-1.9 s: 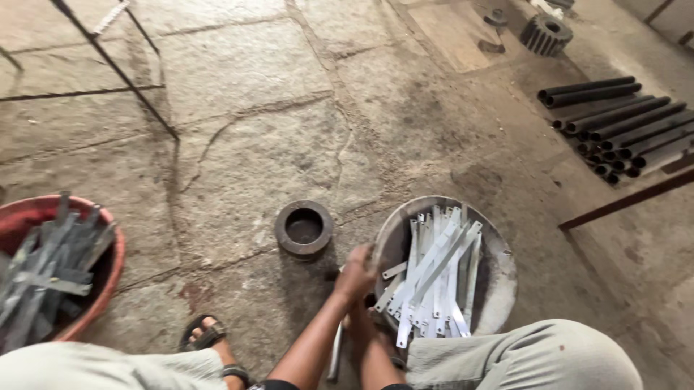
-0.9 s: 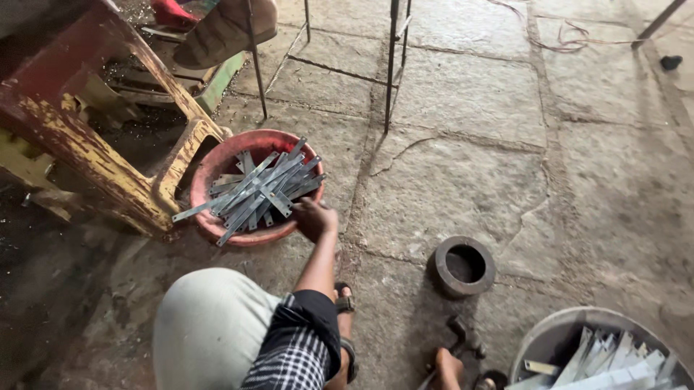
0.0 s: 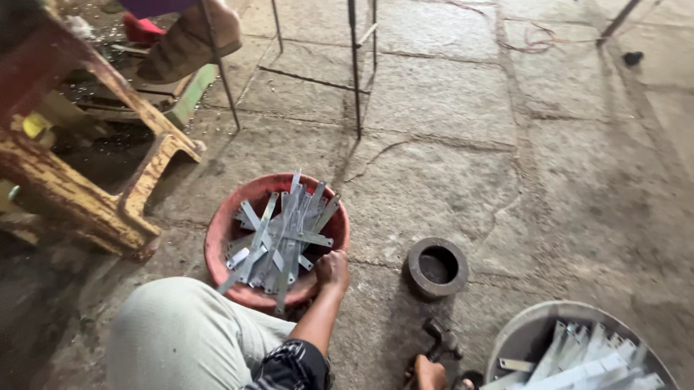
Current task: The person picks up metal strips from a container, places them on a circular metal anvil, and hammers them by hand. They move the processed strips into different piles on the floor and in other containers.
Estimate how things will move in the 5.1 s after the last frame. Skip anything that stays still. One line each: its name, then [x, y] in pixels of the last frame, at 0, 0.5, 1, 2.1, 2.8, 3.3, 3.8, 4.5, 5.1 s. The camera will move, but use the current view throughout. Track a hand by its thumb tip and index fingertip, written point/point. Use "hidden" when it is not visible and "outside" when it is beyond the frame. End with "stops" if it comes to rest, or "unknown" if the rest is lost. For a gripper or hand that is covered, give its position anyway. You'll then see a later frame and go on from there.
ball-peen hammer: [429, 358] [417, 372] [417, 372] [417, 372] [417, 372] [420, 363] [494, 352] [471, 339] [480, 349]
grey metal pan of metal strips: [580, 360] [580, 360] outside outside hidden hidden hidden hidden hidden
flat metal strip with end holes: hidden hidden hidden hidden hidden [363, 231] [421, 314] [417, 314] [411, 271]
left hand: [338, 256]/[339, 258] [321, 260]/[319, 246] [307, 259]/[289, 242] [299, 252]/[287, 243] [301, 249]/[288, 247] [358, 246]/[356, 243] [420, 313]/[414, 312] [419, 313]/[413, 316] [419, 277]/[418, 276]
right hand: [421, 354]/[421, 367] [473, 316]/[482, 325] [506, 334]/[511, 336] [523, 365]/[532, 362] [476, 324]/[478, 330] [412, 355]/[417, 366] [490, 326]/[496, 329] [472, 299]/[475, 299] [488, 312]/[494, 312]

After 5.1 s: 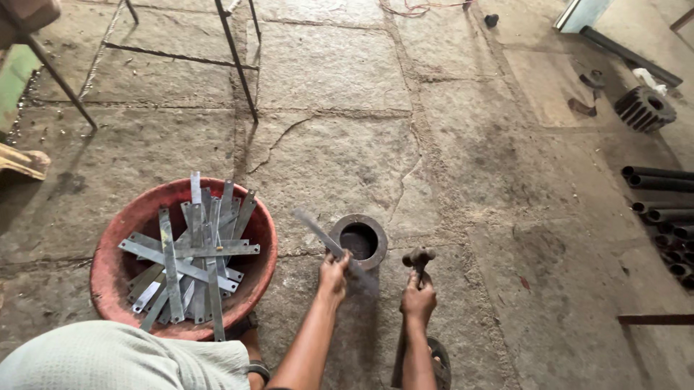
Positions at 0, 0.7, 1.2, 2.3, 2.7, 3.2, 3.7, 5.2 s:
ball-peen hammer: [411, 303] [387, 296] [384, 311] [393, 330] [392, 327] [391, 322] [401, 279] [406, 279]
flat metal strip with end holes: [337, 252] [325, 240] [326, 241] [320, 274] stops
flat metal strip with end holes: hidden hidden hidden hidden [277, 200] [326, 279] [322, 283] [326, 250]
left hand: [346, 254]/[345, 253] [346, 242]/[339, 252] [343, 243]/[339, 252] [221, 263]/[218, 252] [278, 201]/[274, 201] [351, 267]/[339, 267] [350, 270]/[334, 272] [308, 246]/[300, 251]
right hand: [414, 271]/[418, 269] [390, 264]/[392, 262] [384, 286]/[388, 286] [391, 306]/[394, 311] [392, 302]/[395, 305] [391, 300]/[393, 302] [400, 263]/[402, 256] [406, 266]/[408, 258]

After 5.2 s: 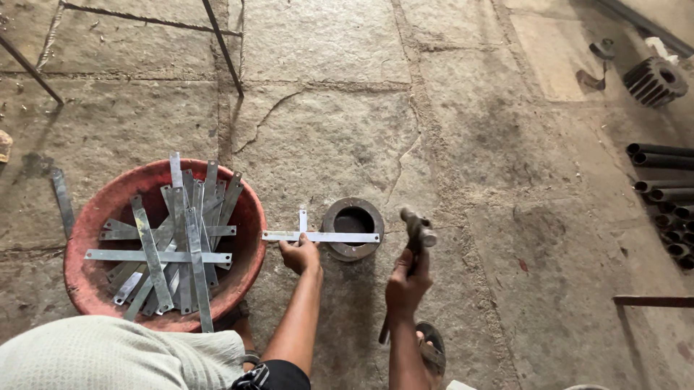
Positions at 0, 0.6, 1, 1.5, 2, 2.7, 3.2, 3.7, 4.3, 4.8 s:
ball-peen hammer: [406, 269] [384, 286] [400, 319] [401, 320] [397, 322] [396, 325] [397, 318] [399, 266] [393, 294] [408, 289]
flat metal strip with end holes: [321, 236] [316, 242] [333, 269] [308, 296] [314, 273] stops
flat metal strip with end holes: hidden hidden hidden hidden hidden [195, 290] [346, 262] [336, 279] [332, 273] [324, 246]
left hand: [302, 233]/[294, 238] [301, 234]/[292, 238] [318, 225]/[313, 227] [302, 257]/[302, 252] [291, 253]/[293, 250] [204, 271]/[195, 274] [353, 250]/[346, 243] [347, 269]/[341, 269] [343, 260]/[336, 260] [330, 237]/[328, 251]
right hand: [405, 255]/[407, 246] [386, 259]/[387, 255] [404, 286]/[402, 292] [402, 293]/[404, 297] [398, 294]/[402, 297] [396, 297]/[402, 298] [400, 292]/[403, 293] [396, 246]/[398, 237] [394, 256]/[397, 255] [411, 259]/[411, 254]

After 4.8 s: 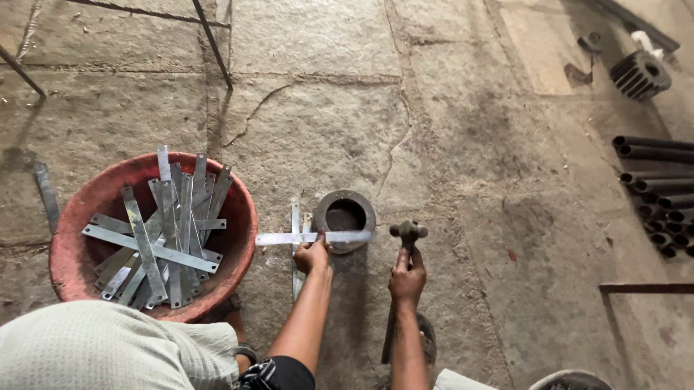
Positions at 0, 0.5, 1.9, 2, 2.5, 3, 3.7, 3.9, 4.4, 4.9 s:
ball-peen hammer: [400, 280] [378, 278] [392, 301] [393, 301] [388, 301] [393, 297] [395, 263] [381, 265] [406, 288] [392, 270]
flat metal strip with end holes: [314, 237] [309, 235] [297, 259] stops
flat metal strip with end holes: hidden hidden hidden hidden [194, 215] [339, 258] [333, 262] [333, 264] [306, 233] [311, 236]
left hand: [321, 228]/[320, 242] [319, 226]/[318, 239] [204, 232]/[185, 230] [179, 238]/[146, 237] [206, 218]/[206, 213] [335, 257]/[331, 255] [335, 263]/[328, 256] [335, 263]/[329, 257] [329, 229]/[325, 229] [334, 230]/[322, 246]
right hand: [403, 249]/[403, 244] [377, 246]/[381, 239] [389, 275]/[393, 280] [390, 276]/[394, 281] [387, 275]/[391, 279] [393, 264]/[396, 264] [393, 234]/[396, 229] [381, 240]/[384, 234] [409, 254]/[409, 255] [391, 245]/[389, 239]

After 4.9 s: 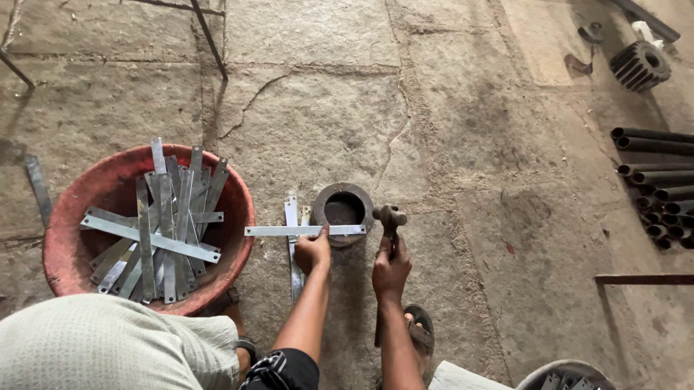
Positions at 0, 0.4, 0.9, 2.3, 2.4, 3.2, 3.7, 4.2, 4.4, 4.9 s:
ball-peen hammer: [386, 265] [379, 270] [387, 313] [391, 301] [392, 301] [383, 264] [391, 273] [398, 288] [389, 276] [380, 276]
flat metal strip with end holes: [305, 231] [301, 228] [298, 219] [302, 258] stops
flat metal strip with end holes: hidden hidden hidden [177, 210] [283, 206] [336, 261] [334, 262] [307, 236] stops
left hand: [328, 224]/[316, 240] [325, 222]/[315, 237] [316, 218]/[308, 226] [203, 236]/[197, 234] [268, 227]/[262, 227] [330, 265]/[320, 270] [329, 262]/[323, 267] [336, 230]/[331, 241] [335, 232]/[325, 245] [333, 234]/[325, 245]
right hand: [386, 240]/[384, 235] [377, 245]/[380, 237] [388, 273]/[391, 277] [393, 276]/[396, 281] [394, 276]/[397, 282] [385, 230]/[387, 226] [393, 240]/[395, 242] [402, 255]/[404, 251] [390, 247]/[392, 242] [380, 253]/[381, 246]

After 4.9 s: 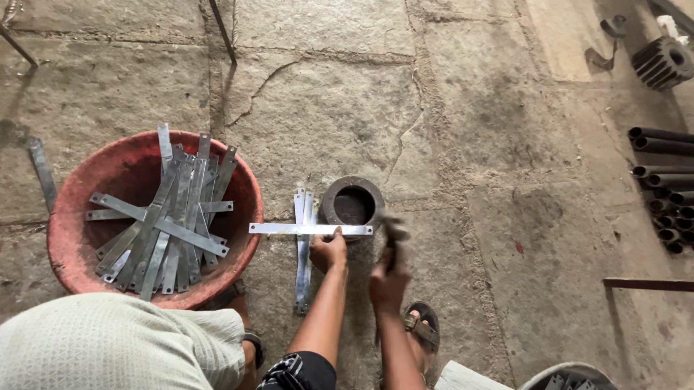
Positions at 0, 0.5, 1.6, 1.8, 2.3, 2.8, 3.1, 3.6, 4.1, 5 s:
ball-peen hammer: [387, 273] [380, 278] [399, 307] [399, 303] [396, 307] [404, 272] [393, 260] [402, 275] [411, 271] [388, 282]
flat metal strip with end holes: [311, 229] [310, 228] [314, 260] stops
flat metal strip with end holes: hidden hidden hidden hidden [289, 196] [349, 252] [348, 256] [351, 251] [318, 233] [318, 230]
left hand: [339, 227]/[331, 238] [340, 226]/[331, 237] [206, 213]/[191, 221] [171, 223]/[155, 227] [283, 208]/[281, 203] [348, 255]/[344, 249] [349, 258]/[346, 254] [351, 246]/[349, 246] [333, 227]/[332, 233] [334, 227]/[328, 233]
right hand: [388, 249]/[389, 242] [382, 249]/[385, 243] [402, 276]/[405, 278] [401, 277]/[405, 278] [399, 278]/[401, 279] [407, 240]/[407, 236] [398, 228]/[404, 222] [404, 238]/[405, 238] [413, 239]/[412, 236] [388, 255]/[392, 248]

